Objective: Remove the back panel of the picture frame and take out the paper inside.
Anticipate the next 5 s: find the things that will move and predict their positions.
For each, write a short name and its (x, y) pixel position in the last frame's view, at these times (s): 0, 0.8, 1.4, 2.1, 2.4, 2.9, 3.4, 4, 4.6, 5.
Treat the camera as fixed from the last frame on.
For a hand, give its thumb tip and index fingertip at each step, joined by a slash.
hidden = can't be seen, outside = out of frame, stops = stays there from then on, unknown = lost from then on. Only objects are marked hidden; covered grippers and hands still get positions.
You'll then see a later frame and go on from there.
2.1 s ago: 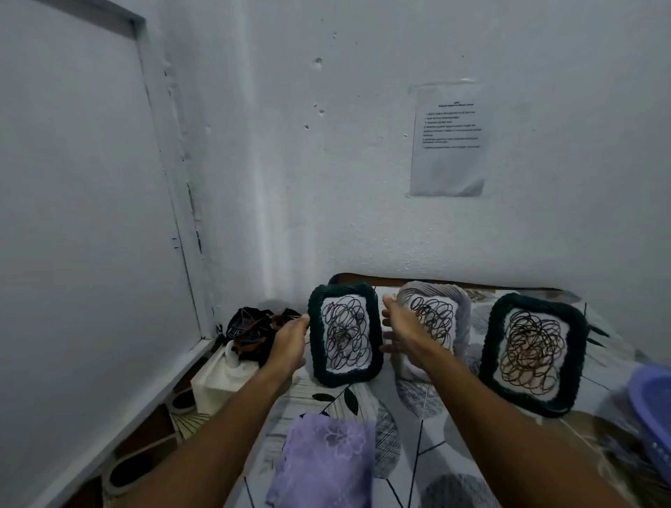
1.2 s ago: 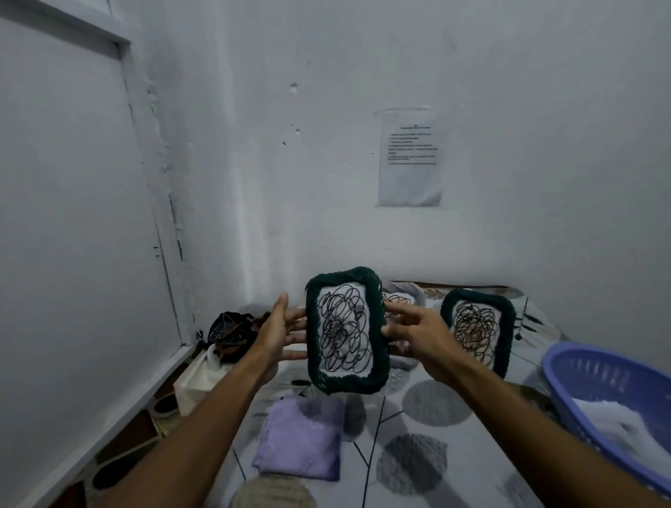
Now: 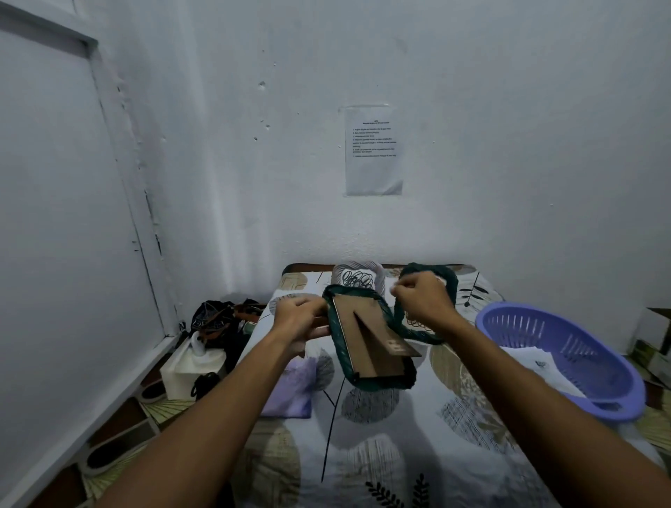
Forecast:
dark green picture frame: (369, 338) (371, 383) (369, 389) (364, 392) stops
brown cardboard back panel: (369, 336) (371, 381) (370, 388) stops
left hand: (329, 310)/(330, 306) (333, 355)/(333, 354) (343, 351)/(337, 357) (348, 352)/(336, 357) (351, 356)/(336, 356) (343, 360)/(338, 359) (370, 374)/(344, 364) (363, 409)/(345, 375) (343, 416)/(330, 404) (344, 418)/(329, 403)
right hand: (394, 288)/(391, 295) (406, 370)/(404, 375) (402, 376)/(403, 383) (384, 354)/(391, 362) (380, 356)/(390, 361) (391, 361)/(390, 360) (370, 371)/(390, 366) (376, 407)/(395, 386) (394, 421)/(408, 421) (396, 423)/(407, 424)

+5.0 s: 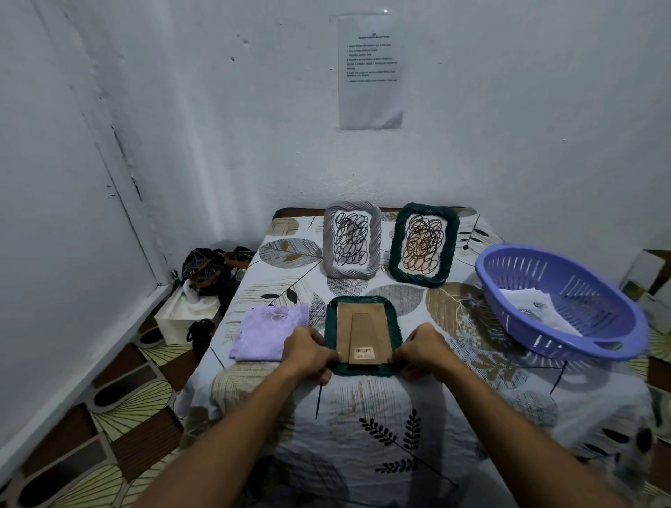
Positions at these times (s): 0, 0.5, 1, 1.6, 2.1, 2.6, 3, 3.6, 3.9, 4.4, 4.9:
brown cardboard back panel: (363, 333) (363, 333) (363, 333) (363, 333) (363, 333) (345, 333) (347, 332) (350, 328) stops
left hand: (338, 360)/(322, 346) (323, 358)/(321, 344) (332, 358)/(325, 349) (328, 298)/(333, 312) (313, 281)/(312, 315) (312, 283)/(314, 314) (311, 284)/(317, 316) (315, 283)/(321, 301) (328, 302)/(336, 315) (322, 328)/(334, 316) (327, 328)/(336, 316)
right hand: (390, 364)/(401, 364) (400, 360)/(404, 355) (398, 358)/(404, 358) (401, 327)/(399, 334) (386, 327)/(386, 335) (354, 325)/(356, 324) (355, 326)/(356, 324) (360, 320)/(358, 317) (361, 320)/(359, 317) (360, 315)/(370, 311) (361, 326)/(370, 317)

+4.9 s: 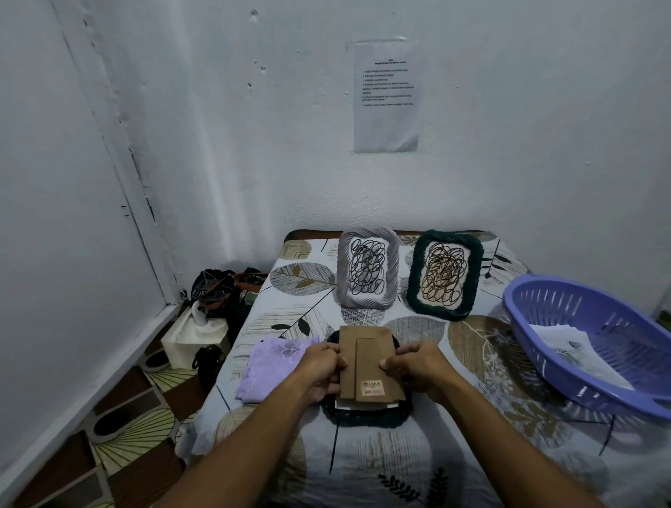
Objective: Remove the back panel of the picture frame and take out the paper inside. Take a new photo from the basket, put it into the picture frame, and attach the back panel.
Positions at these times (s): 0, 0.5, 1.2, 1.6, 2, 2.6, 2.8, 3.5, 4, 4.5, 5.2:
brown cardboard back panel: (370, 363) (377, 362) (445, 374) (443, 378) (439, 384) stops
white paper sheet: (362, 405) (362, 405) (362, 405) (362, 405) (362, 405) (369, 369) (368, 369) (437, 338) (510, 356) (524, 358) (523, 376)
purple plastic basket: (592, 345) (592, 345) (592, 345) (592, 345) (592, 345) (592, 345) (592, 345) (592, 345) (607, 343) (617, 342) (604, 345)
left hand: (342, 367)/(352, 353) (351, 362)/(358, 355) (402, 412)/(393, 360) (398, 425)/(390, 364) (385, 398)/(372, 359) (367, 405)/(359, 371) (369, 403)/(358, 369) (407, 338)/(408, 323) (476, 357)/(480, 353) (495, 357)/(492, 346) (502, 316)/(496, 319)
right hand: (380, 367)/(389, 356) (388, 366)/(389, 354) (458, 377)/(463, 360) (453, 378)/(461, 369) (433, 359)/(429, 355) (391, 363)/(391, 358) (381, 363)/(386, 359) (468, 321)/(466, 316) (554, 353)/(548, 345) (565, 344)/(560, 336) (560, 332)/(560, 343)

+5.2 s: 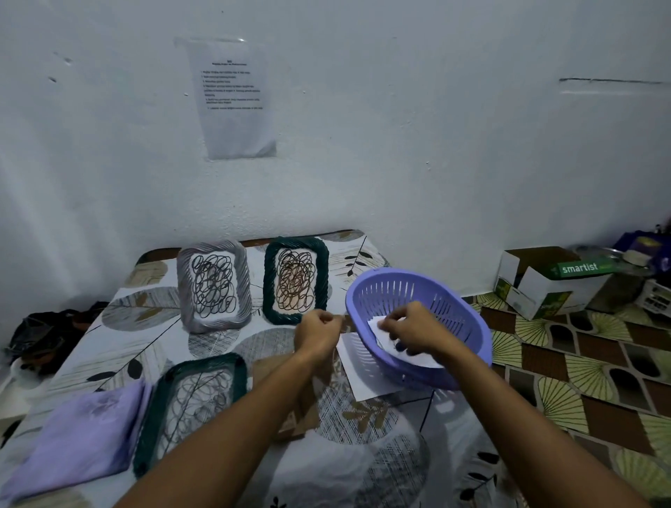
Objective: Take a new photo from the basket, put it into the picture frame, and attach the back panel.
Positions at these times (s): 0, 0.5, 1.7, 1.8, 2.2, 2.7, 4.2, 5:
white photo card with drawing: (396, 344) (406, 340) (330, 300) (314, 304) (219, 348) (150, 398) (119, 427) (101, 431)
left hand: (340, 315)/(337, 319) (361, 322)/(351, 323) (333, 288)/(337, 286) (314, 295)/(317, 287) (227, 335)/(234, 322) (164, 386)/(162, 358) (172, 451)/(183, 386) (166, 457)/(184, 386)
right hand: (381, 323)/(383, 333) (425, 356)/(430, 328) (338, 296)/(335, 297) (329, 299)/(323, 299) (272, 342)/(261, 328) (220, 387)/(217, 367) (209, 432)/(219, 383) (217, 444)/(216, 379)

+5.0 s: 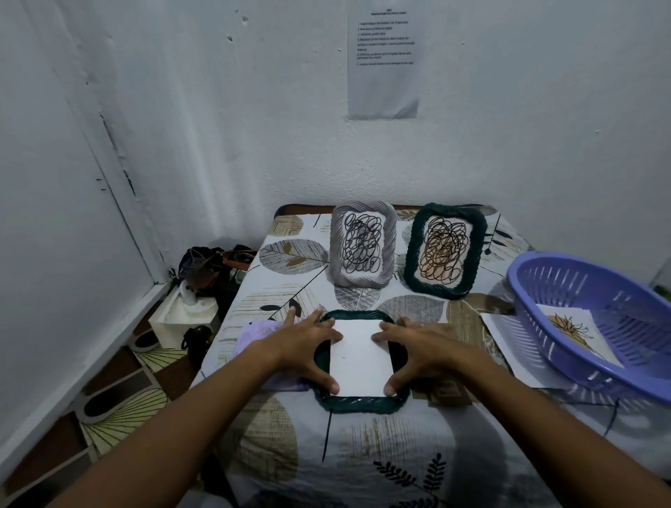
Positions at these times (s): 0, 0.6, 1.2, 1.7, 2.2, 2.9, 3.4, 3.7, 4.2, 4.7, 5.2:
brown cardboard back panel: (440, 375) (439, 363) (440, 359) (435, 355) (375, 339) (362, 346) (360, 347) (361, 348) (362, 351) (360, 358) (360, 357)
white photo card with drawing: (361, 358) (372, 368) (372, 368) (372, 368) (372, 368) (372, 368) (372, 368) (372, 368) (372, 368) hidden hidden
left hand: (337, 389)/(341, 332) (416, 391)/(412, 329) (438, 398)/(425, 322) (436, 402)/(427, 327) (342, 394)/(342, 340) (337, 398)/(345, 350) (337, 373)/(338, 344) (337, 373)/(338, 351) (340, 379)/(337, 357) (340, 388)/(338, 362) (342, 392)/(333, 338)
right hand: (382, 391)/(371, 332) (457, 333)/(448, 330) (468, 347)/(459, 335) (446, 366)/(439, 348) (382, 351)/(378, 332) (364, 355)/(363, 340) (363, 359)/(361, 343) (365, 358)/(364, 343) (396, 358)/(377, 346) (405, 371)/(377, 361) (399, 359)/(389, 350)

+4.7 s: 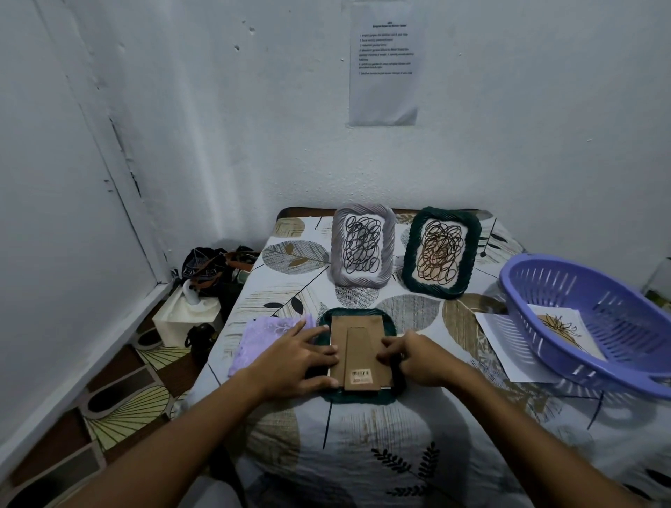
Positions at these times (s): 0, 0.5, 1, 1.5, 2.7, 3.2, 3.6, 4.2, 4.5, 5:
left hand: (340, 379)/(338, 356) (343, 382)/(334, 333) (349, 389)/(319, 328) (355, 391)/(324, 330) (335, 379)/(340, 317) (334, 382)/(338, 321) (330, 311)/(334, 299) (330, 315)/(336, 309) stops
right hand: (402, 365)/(375, 356) (396, 354)/(387, 345) (403, 374)/(391, 360) (405, 376)/(391, 361) (378, 369)/(376, 312) (378, 372)/(377, 313) (392, 308)/(387, 303) (387, 318)/(379, 314) stops

